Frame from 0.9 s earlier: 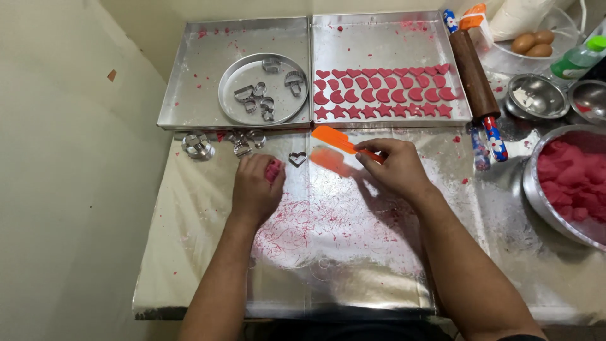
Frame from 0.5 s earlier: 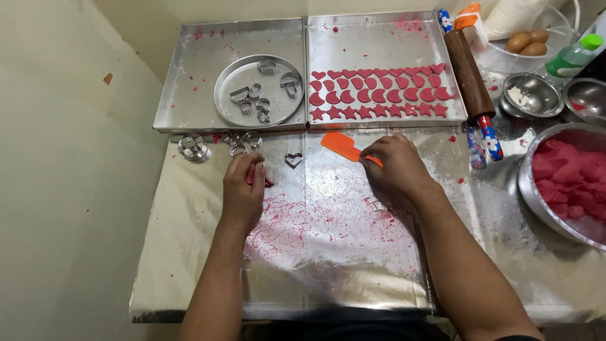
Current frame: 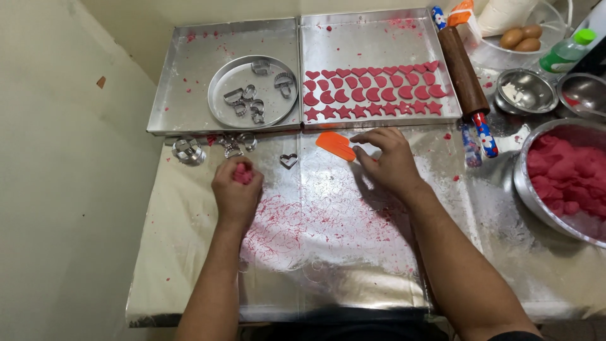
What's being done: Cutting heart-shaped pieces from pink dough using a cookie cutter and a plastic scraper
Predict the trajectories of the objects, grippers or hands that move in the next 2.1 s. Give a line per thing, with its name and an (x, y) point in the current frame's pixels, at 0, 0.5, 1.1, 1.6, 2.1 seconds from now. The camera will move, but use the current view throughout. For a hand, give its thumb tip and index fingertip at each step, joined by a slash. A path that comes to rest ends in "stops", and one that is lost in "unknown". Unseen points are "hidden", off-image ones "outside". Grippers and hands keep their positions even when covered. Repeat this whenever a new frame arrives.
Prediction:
lump of pink dough: (242, 174) (343, 166) (344, 168) (401, 127) (392, 139)
left hand: (258, 176)/(254, 168) (364, 161)/(360, 143) (321, 159)/(314, 143) (260, 181)/(261, 179) (311, 157)/(308, 149)
right hand: (356, 149)/(351, 140) (360, 131)/(319, 142) (353, 144)/(334, 149) (378, 122)/(394, 119) (393, 121)/(392, 118)

